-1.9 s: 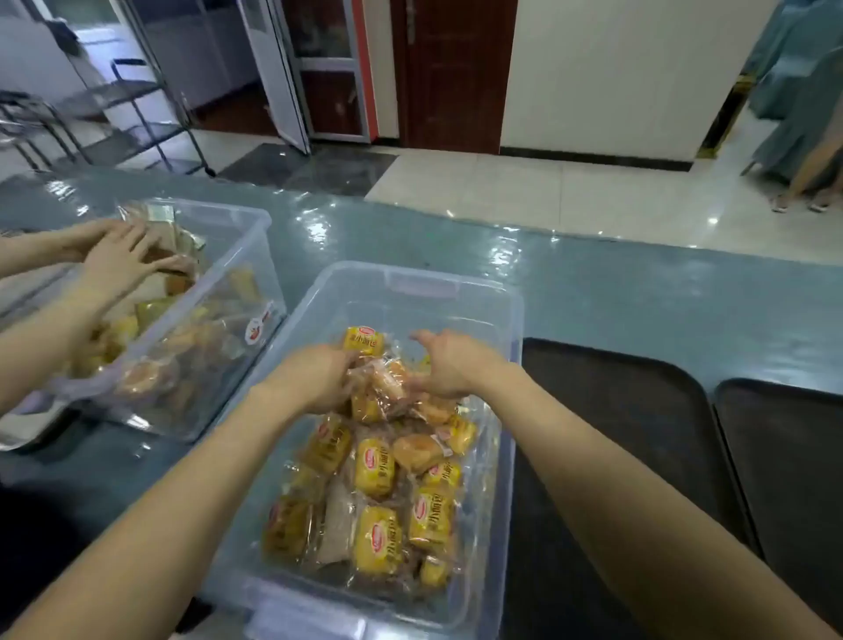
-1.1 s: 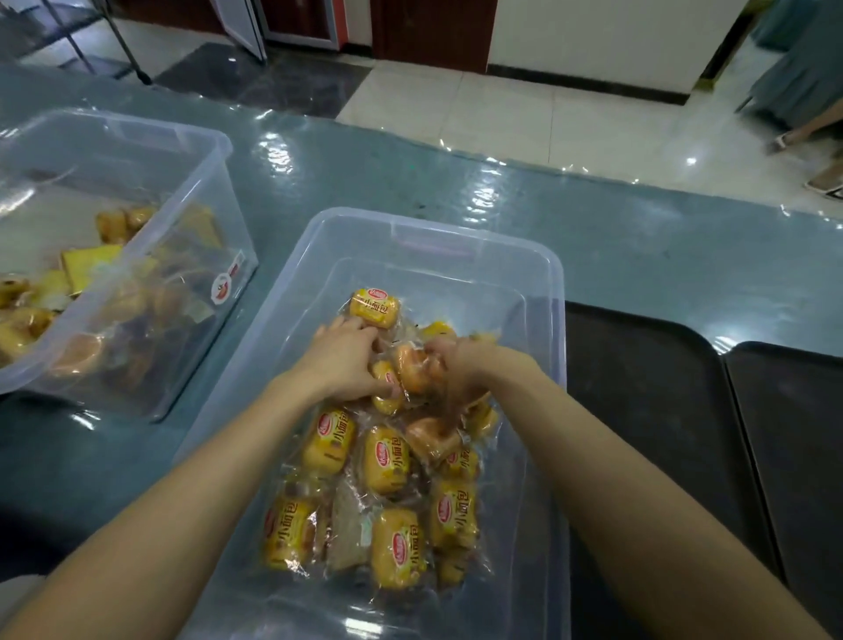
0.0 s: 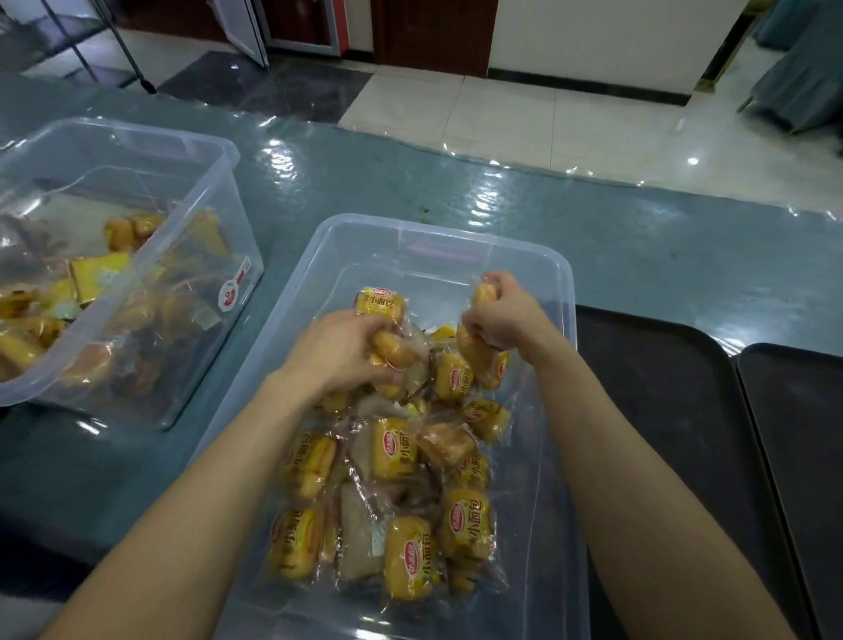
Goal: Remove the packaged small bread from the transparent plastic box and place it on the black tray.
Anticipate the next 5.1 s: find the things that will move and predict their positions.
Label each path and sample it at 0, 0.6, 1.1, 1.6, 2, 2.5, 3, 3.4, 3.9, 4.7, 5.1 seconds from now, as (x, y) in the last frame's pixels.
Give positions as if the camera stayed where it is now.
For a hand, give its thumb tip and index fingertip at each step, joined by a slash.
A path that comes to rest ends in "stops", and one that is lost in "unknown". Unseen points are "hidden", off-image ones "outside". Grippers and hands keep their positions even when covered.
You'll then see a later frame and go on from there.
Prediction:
bunch of yellow wrapped buns: (386, 351) (406, 361) (405, 352) (477, 274) (759, 451) (622, 550) (615, 522) stops
bunch of small wrapped buns: (481, 337) (458, 377) (469, 340) (672, 305) (800, 510) (675, 584) (721, 616) stops
left hand: (412, 385)/(399, 325) (410, 395)/(404, 342) (408, 382)/(393, 345) (488, 318)/(466, 283) (787, 511)/(714, 411) (637, 595)/(596, 513) (728, 530)/(706, 465) (476, 395)/(471, 358) (349, 422)/(391, 387) (322, 509)/(330, 453) (331, 512)/(355, 445)
right hand: (473, 325)/(483, 281) (458, 414)/(460, 351) (461, 357)/(461, 291) (649, 338)/(707, 233) (770, 543)/(835, 461) (658, 637)/(680, 530) (732, 563)/(727, 502) (593, 423)/(588, 389) (424, 473)/(447, 404) (433, 483)/(473, 397) (447, 480)/(469, 395)

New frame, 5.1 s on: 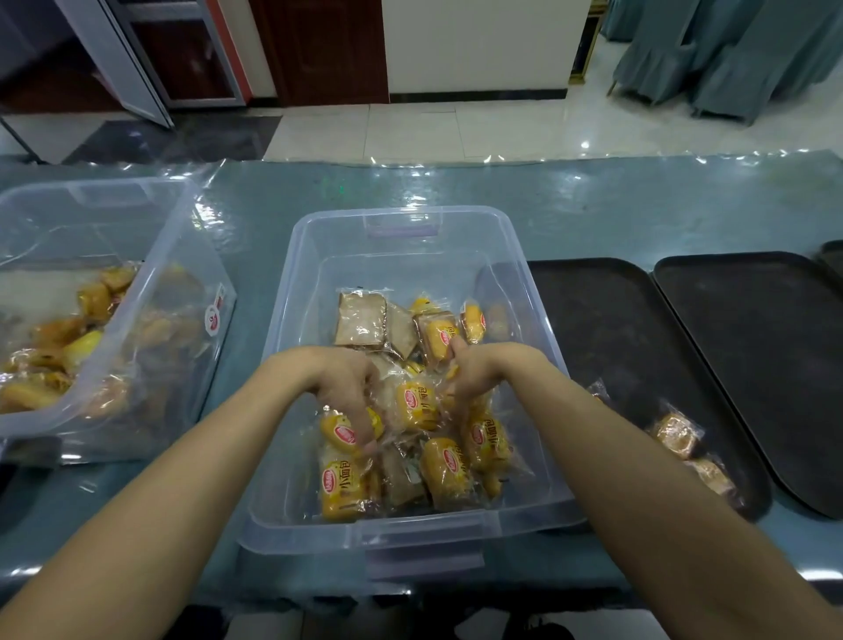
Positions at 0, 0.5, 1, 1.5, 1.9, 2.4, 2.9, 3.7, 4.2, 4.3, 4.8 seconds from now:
bunch of yellow wrapped buns: (349, 424) (395, 415) (390, 396) (380, 339) (518, 245) (643, 412) (625, 421) stops
bunch of small wrapped buns: (454, 385) (458, 374) (457, 371) (444, 341) (677, 256) (737, 409) (693, 411) (707, 429) stops
bunch of yellow wrapped buns: (342, 487) (342, 487) (342, 487) (342, 487) (342, 487) (342, 487) (342, 487) (342, 487) (347, 477) (346, 461) (385, 394)
bunch of small wrapped buns: hidden hidden hidden (467, 456) (467, 456) (467, 456) (467, 456) (467, 456) (458, 476) (457, 477) (462, 454)
left hand: (369, 448)/(371, 400) (421, 429)/(431, 382) (408, 411)/(402, 368) (408, 361)/(385, 304) (556, 271)/(515, 200) (680, 435)/(652, 382) (645, 418)/(611, 383) (382, 407)/(381, 402) (358, 467)/(373, 430) (370, 444)/(374, 423) (412, 369)/(404, 355)
right hand: (455, 411)/(454, 344) (480, 400)/(464, 367) (465, 396)/(464, 345) (452, 357)/(454, 349) (657, 248)/(676, 227) (706, 424)/(733, 397) (669, 440)/(686, 399) (474, 375)/(472, 366) (432, 490)/(453, 430) (452, 484)/(459, 432) (448, 439)/(462, 409)

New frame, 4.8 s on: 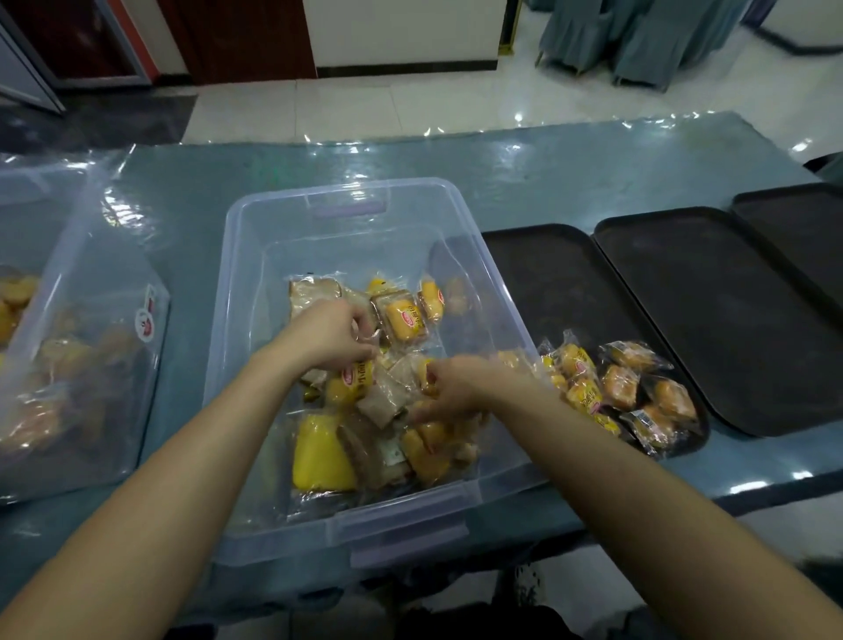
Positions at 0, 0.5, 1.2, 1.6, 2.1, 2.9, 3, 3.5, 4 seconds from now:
bunch of yellow wrapped buns: (349, 380) (363, 382) (426, 333) (429, 343) (524, 241) (578, 344) (585, 340) (588, 369) hidden
bunch of small wrapped buns: (435, 429) (435, 382) (495, 239) (509, 239) (665, 267) (639, 345) (642, 343) (616, 334) (616, 334)
left hand: (375, 351)/(365, 338) (378, 346)/(375, 346) (455, 362)/(419, 322) (457, 350)/(437, 327) (534, 236)/(506, 209) (603, 353)/(558, 321) (604, 343)/(564, 314) (503, 233)/(491, 214) (386, 337)/(412, 272)
right hand: (418, 416)/(429, 385) (431, 384)/(436, 364) (495, 244)/(507, 233) (506, 244)/(515, 233) (656, 261)/(667, 249) (611, 380)/(604, 325) (619, 368)/(604, 321) (571, 252)/(562, 243) (466, 255)/(447, 240)

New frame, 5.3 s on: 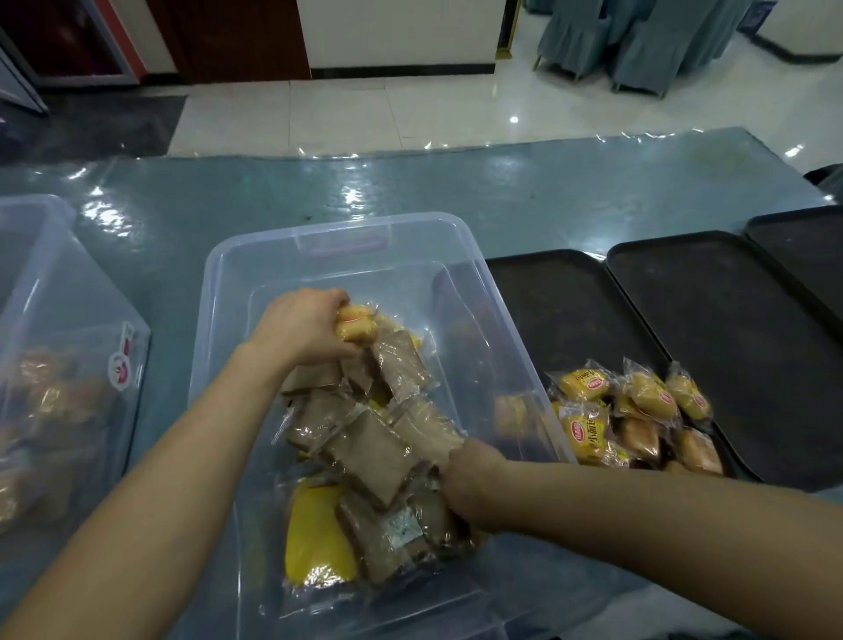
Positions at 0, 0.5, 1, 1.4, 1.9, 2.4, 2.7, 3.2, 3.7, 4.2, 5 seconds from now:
bunch of yellow wrapped buns: (356, 323) (343, 309) (534, 243) (629, 365) (553, 352) (541, 342) stops
single yellow wrapped bun: (472, 525) (415, 415) (692, 344) (710, 392) (666, 368) hidden hidden hidden hidden hidden hidden
bunch of wrapped brown bread slices: (311, 375) (311, 375) (311, 375) (311, 375) (311, 375) (311, 375) (311, 375) (311, 375) (321, 363) (349, 366) (334, 349)
bunch of wrapped brown bread slices: (399, 362) (399, 362) (399, 362) (399, 362) (399, 362) (399, 362) (399, 362) (390, 368) (410, 355) (420, 343) (415, 337)
left hand: (358, 347)/(346, 303) (353, 329)/(329, 300) (570, 275)/(521, 231) (658, 388)/(630, 345) (594, 355)/(548, 327) (613, 329)/(589, 306) (447, 313)/(440, 309) (328, 354)/(355, 328) (317, 335)/(327, 330) (354, 364)/(350, 342) (339, 348)/(343, 300)
right hand: (469, 505)/(466, 491) (409, 417)/(423, 408) (708, 341)/(707, 337) (714, 394)/(727, 368) (633, 392)/(661, 348) (654, 368)/(651, 367) (572, 313)/(578, 323) (417, 361)/(397, 346) (421, 338)/(426, 332) (415, 332)/(428, 331) (409, 329)/(426, 326)

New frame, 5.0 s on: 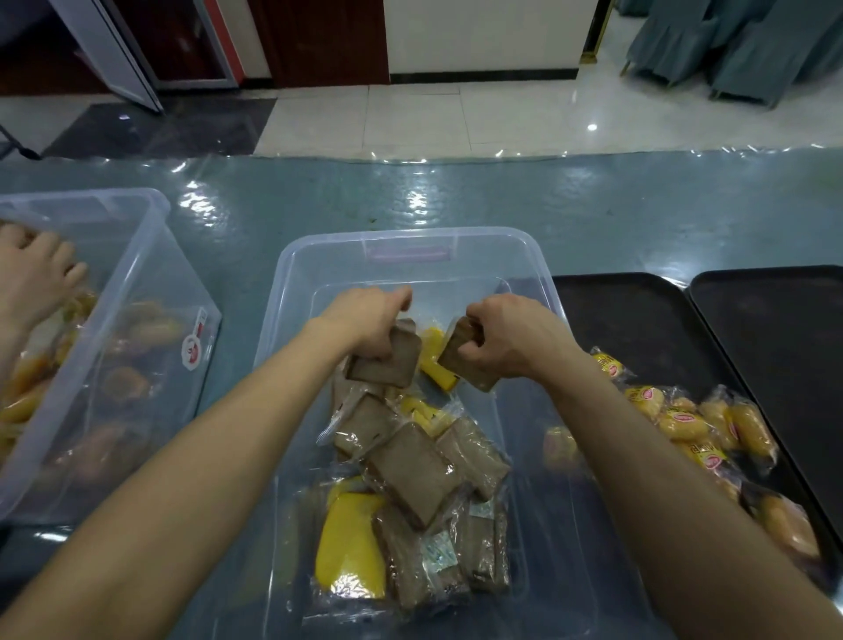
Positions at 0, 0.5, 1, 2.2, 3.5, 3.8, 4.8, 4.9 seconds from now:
bunch of wrapped brown bread slices: (386, 356) (375, 365) (373, 363) (375, 454) outside outside outside outside
bunch of wrapped brown bread slices: (469, 354) (452, 445) (446, 502) (482, 354) outside outside hidden hidden
left hand: (391, 355)/(399, 307) (378, 365)/(358, 349) (380, 363)/(365, 337) (387, 452)/(377, 417) outside/(825, 440) outside/(833, 419) (393, 379)/(387, 357) (366, 398)/(368, 373)
right hand: (464, 346)/(482, 344) (436, 398)/(450, 414) (424, 472)/(415, 451) (482, 330)/(497, 292) outside outside (516, 367)/(516, 367) (470, 380)/(469, 369)

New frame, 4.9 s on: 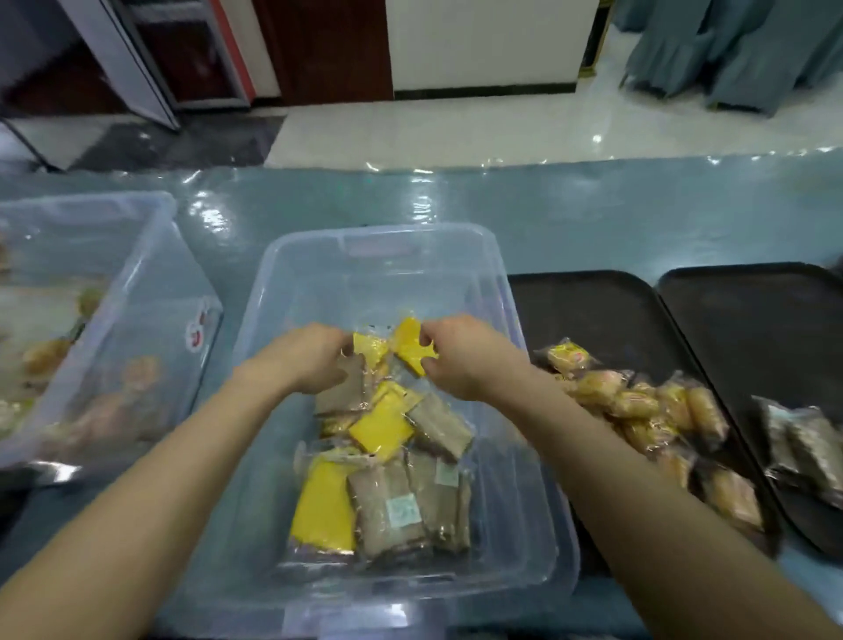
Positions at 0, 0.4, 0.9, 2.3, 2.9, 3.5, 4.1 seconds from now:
bunch of wrapped brown bread slices: (341, 389) (342, 396) (341, 409) (438, 488) (426, 400) outside outside
bunch of wrapped brown bread slices: (441, 426) (443, 433) (439, 472) (465, 281) (515, 246) outside outside
left hand: (342, 374)/(346, 354) (366, 399)/(359, 351) (355, 396)/(354, 359) (446, 483)/(442, 442) (429, 398)/(407, 366) outside/(805, 314) outside/(814, 370)
right hand: (431, 355)/(431, 347) (408, 429)/(431, 392) (437, 464)/(447, 447) (462, 281)/(495, 268) (520, 241)/(542, 240) outside outside

